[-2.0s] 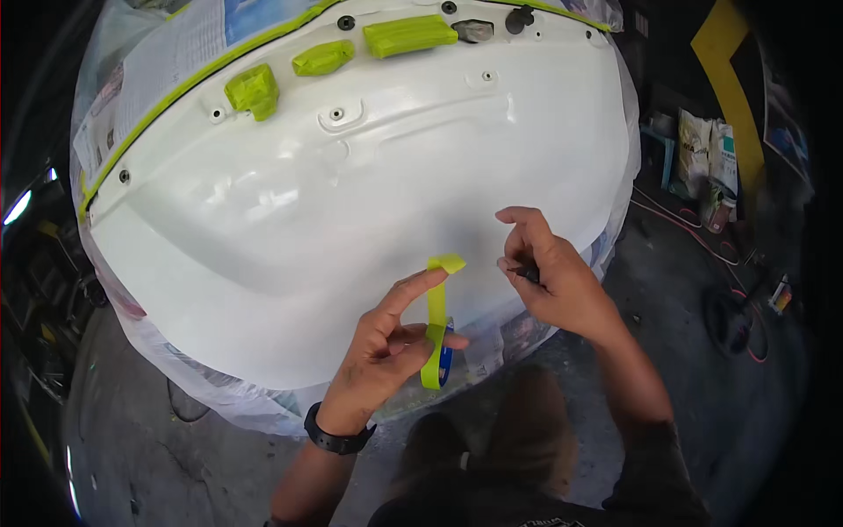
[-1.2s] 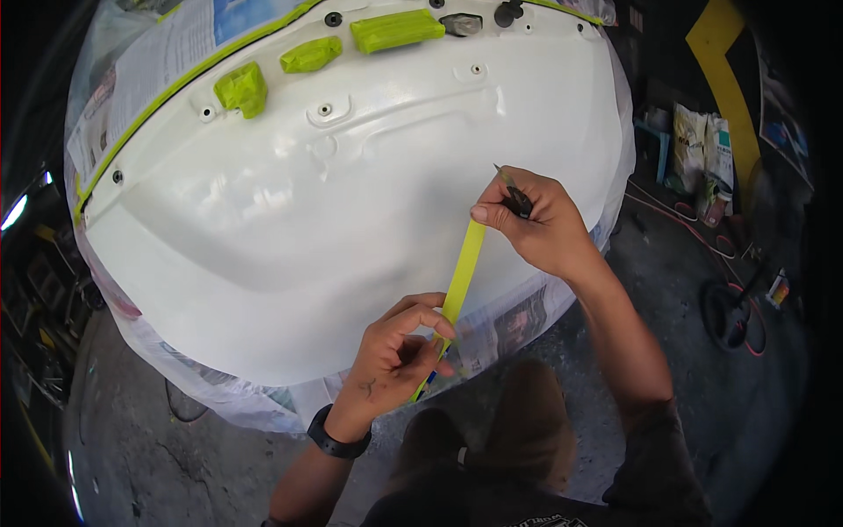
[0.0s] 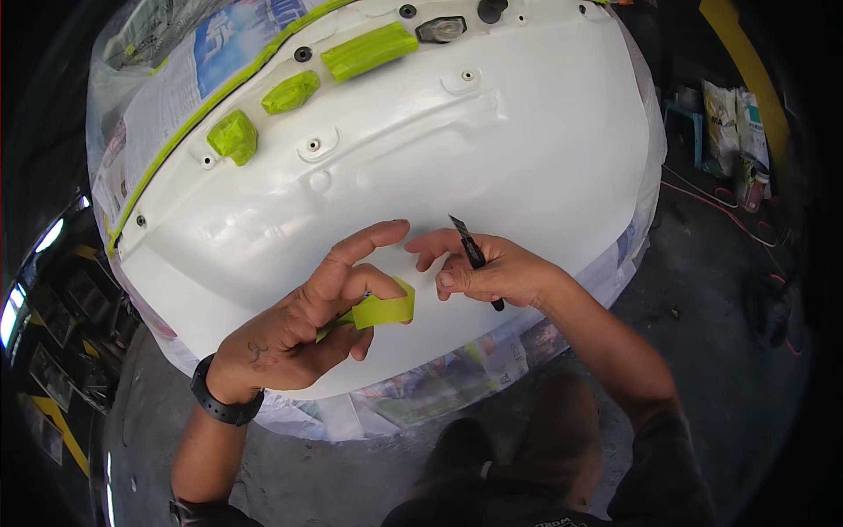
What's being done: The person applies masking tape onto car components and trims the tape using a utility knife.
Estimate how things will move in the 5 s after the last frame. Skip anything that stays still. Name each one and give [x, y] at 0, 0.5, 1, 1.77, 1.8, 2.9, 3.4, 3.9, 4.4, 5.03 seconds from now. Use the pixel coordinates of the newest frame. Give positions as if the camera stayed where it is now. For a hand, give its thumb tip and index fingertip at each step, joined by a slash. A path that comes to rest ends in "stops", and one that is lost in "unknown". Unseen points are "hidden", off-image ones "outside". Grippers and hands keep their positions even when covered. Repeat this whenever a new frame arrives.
roll of lime-green masking tape: [349, 320] [311, 381] [191, 255] [225, 121] [224, 121] [220, 104] [207, 98] [256, 177] [279, 177] [399, 361]
black utility knife: [476, 258] [452, 261] [426, 226] [436, 78] [434, 77] [430, 66] [436, 67] [469, 67] [509, 65] [491, 339]
strip of lime-green masking tape: [385, 308] [390, 257] [345, 226] [377, 64] [375, 64] [367, 56] [374, 63] [378, 74] hidden hidden
left hand: [338, 344]/[394, 226] [309, 391]/[296, 276] [276, 266]/[262, 261] [327, 91]/[314, 69] [326, 90]/[313, 67] [314, 81]/[311, 52] [306, 80]/[303, 54] [344, 155]/[325, 116] [350, 160]/[300, 91] [445, 373]/[406, 310]
right hand: [436, 287]/[415, 259] [434, 252]/[418, 243] [376, 226]/[373, 226] [417, 60]/[432, 55] [419, 58]/[432, 55] [420, 46]/[434, 45] [424, 45]/[436, 45] [450, 80]/[431, 45] [467, 84]/[441, 32] [462, 342]/[463, 337]

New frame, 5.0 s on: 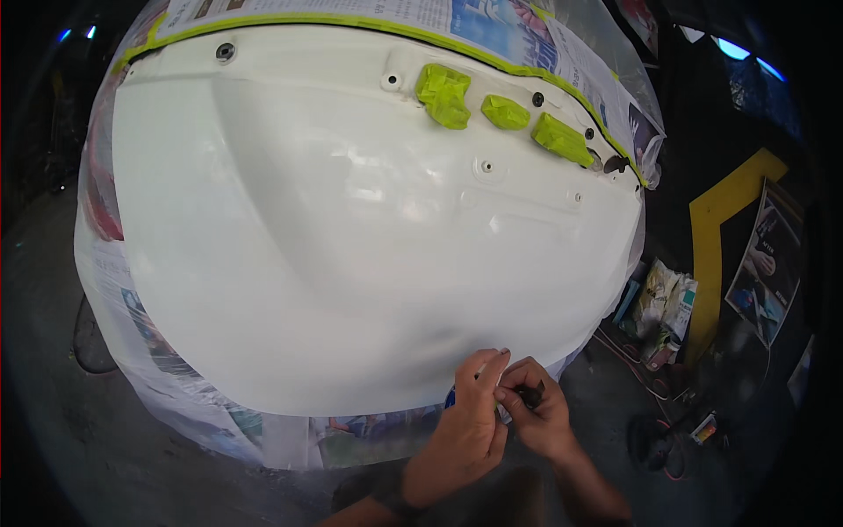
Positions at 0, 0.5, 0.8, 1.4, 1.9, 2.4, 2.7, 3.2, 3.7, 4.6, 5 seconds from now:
roll of lime-green masking tape: [452, 398] [453, 430] [456, 460] [462, 482] [473, 340] [482, 115] [470, 123] [491, 121] [493, 115] [500, 132] [475, 127]
black utility knife: [527, 394] [540, 398] [546, 376] [503, 435] [577, 344] [569, 237] [564, 219] [561, 191] [565, 189] [567, 200] [573, 186]
strip of lime-green masking tape: hidden hidden hidden [491, 390] [544, 339] [563, 177] [547, 168] [545, 151] [549, 147] stops
left hand: [488, 416]/[500, 351] [446, 455]/[461, 438] [453, 460]/[486, 433] [465, 471]/[487, 400] [480, 395]/[551, 312] [534, 173]/[550, 163] [517, 163]/[525, 160] [515, 145]/[520, 145] [519, 137]/[526, 138] [511, 148]/[514, 143] [510, 154]/[521, 139]
right hand: [494, 393]/[501, 388] [499, 388]/[511, 385] [513, 382]/[520, 375] [511, 442]/[505, 383] [540, 340]/[558, 295] [539, 215]/[552, 182] [526, 197]/[537, 169] [533, 176]/[543, 150] [539, 171]/[546, 145] [554, 183]/[564, 157] [564, 174]/[574, 146]

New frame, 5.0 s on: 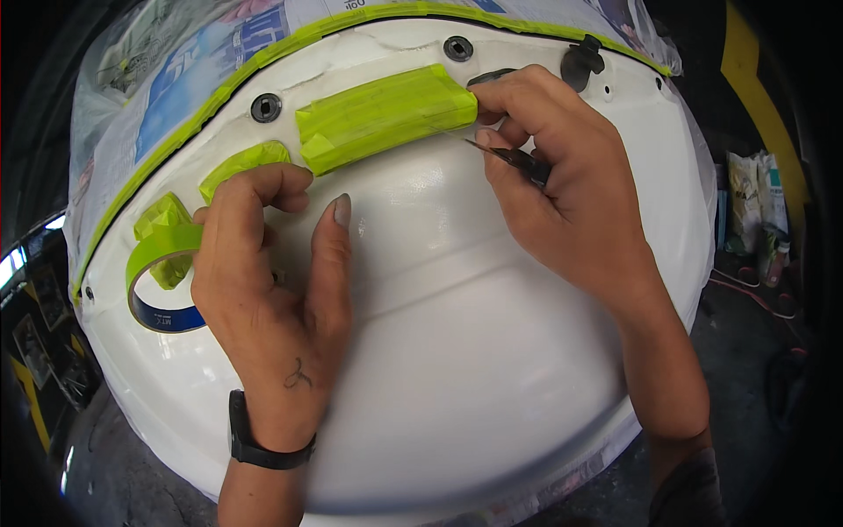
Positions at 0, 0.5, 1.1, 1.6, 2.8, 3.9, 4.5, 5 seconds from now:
roll of lime-green masking tape: [166, 279] [165, 305] outside hidden outside [185, 259] [190, 268] [201, 294]
black utility knife: [522, 161] [650, 242] outside outside [585, 525] hidden [509, 189] [522, 190]
strip of lime-green masking tape: hidden hidden hidden hidden outside [407, 152] [412, 147] [405, 143]
left hand: [322, 215]/[311, 182] [309, 272]/[256, 139] outside outside outside/[436, 504] [362, 186]/[332, 200] [363, 175]/[340, 188] [356, 199]/[327, 218]
right hand: [490, 151]/[473, 92] [518, 232]/[496, 123] outside/[503, 513] outside/[501, 470] [541, 504]/[555, 436] unknown

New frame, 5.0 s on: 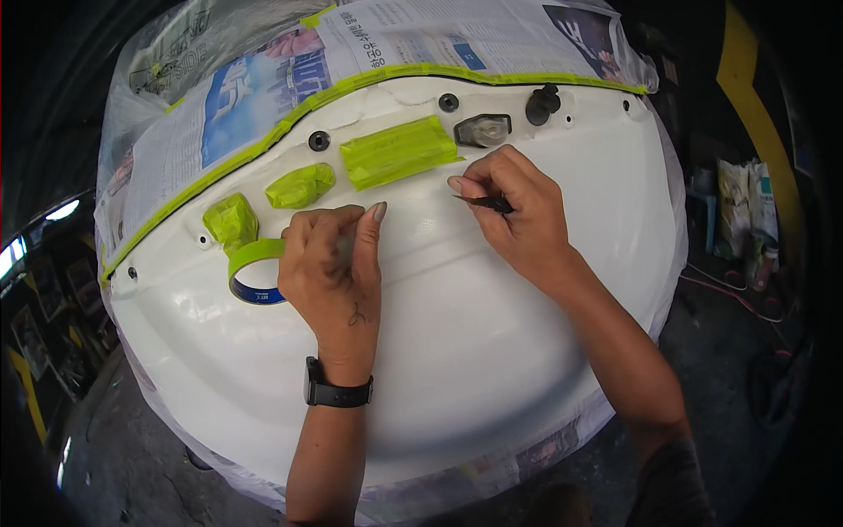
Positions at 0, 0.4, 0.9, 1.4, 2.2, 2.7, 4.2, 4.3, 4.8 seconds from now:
roll of lime-green masking tape: [258, 271] [260, 256] [265, 261] [395, 489] outside hidden hidden outside [605, 294]
black utility knife: [490, 203] [488, 148] [503, 133] [452, 494] [696, 404] hidden [640, 82] [635, 93] [605, 157]
strip of lime-green masking tape: hidden hidden hidden hidden hidden hidden [604, 73] [595, 92] [529, 184]
left hand: [372, 208]/[352, 221] [371, 185]/[352, 203] [352, 186]/[347, 200] [396, 503]/[396, 480] outside/[592, 512] unknown
right hand: [463, 184]/[475, 173] [445, 164]/[463, 159] [453, 150]/[477, 162] [414, 495]/[423, 474] [642, 467]/[651, 468] unknown

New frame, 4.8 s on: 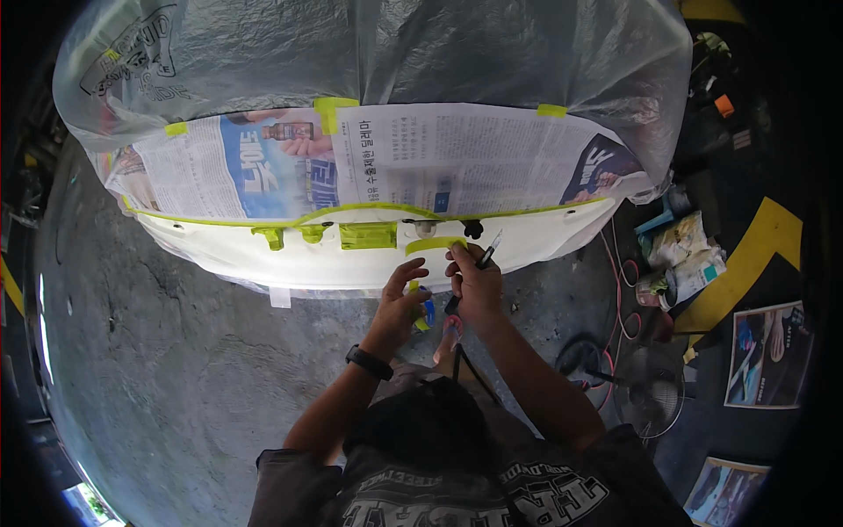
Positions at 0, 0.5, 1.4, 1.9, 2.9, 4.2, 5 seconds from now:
roll of lime-green masking tape: [423, 311] [427, 247] [408, 235] [405, 239] [404, 240] [399, 237] [415, 230]
black utility knife: [482, 261] [466, 252] [456, 244] [458, 241] [456, 240] [452, 239] [459, 241]
strip of lime-green masking tape: [435, 244] [441, 236] [429, 225] [426, 225] [424, 226] [423, 229] [429, 221]
left hand: [426, 299]/[422, 264] [428, 242]/[424, 241] [417, 228]/[415, 227] [414, 232]/[410, 229] [411, 230]/[410, 232] [408, 224]/[405, 235] [415, 225]/[403, 226]
right hand: [458, 241]/[452, 248] [441, 240]/[440, 239] [431, 229]/[430, 233] [437, 226]/[431, 231] [435, 222]/[431, 232] [430, 240]/[435, 228] [478, 284]/[460, 254]

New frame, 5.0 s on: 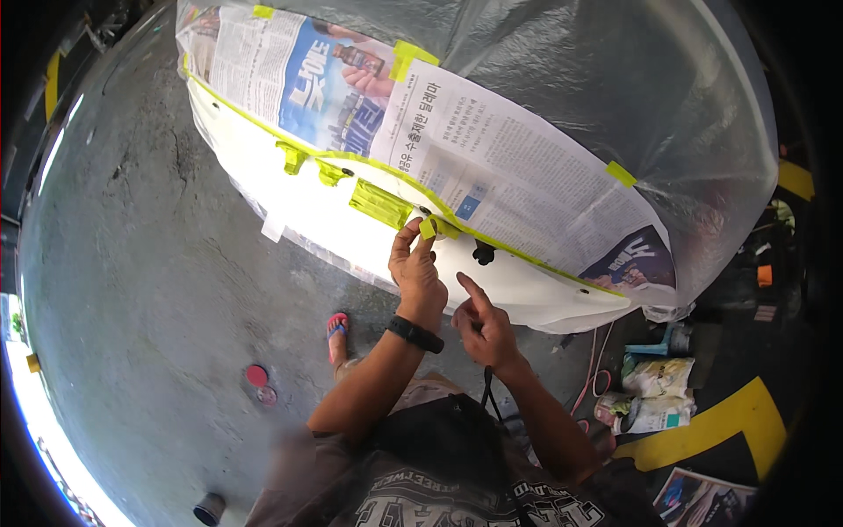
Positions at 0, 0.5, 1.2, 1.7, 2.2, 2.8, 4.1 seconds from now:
roll of lime-green masking tape: [428, 229] hidden hidden hidden hidden hidden [411, 275]
black utility knife: [465, 262] [469, 265] [464, 263] [464, 262] [464, 263] [465, 262] [491, 313]
left hand: [431, 225]/[420, 220] [430, 215]/[429, 219] [433, 214]/[433, 214] [432, 207]/[431, 207] [434, 209]/[435, 212] [436, 216]/[435, 222] [438, 258]/[428, 229]
right hand: [460, 313]/[458, 275] [467, 273]/[455, 218] [461, 270]/[449, 210] [467, 269]/[447, 207] [471, 265]/[447, 209] [471, 267]/[447, 212] [479, 312]/[469, 268]

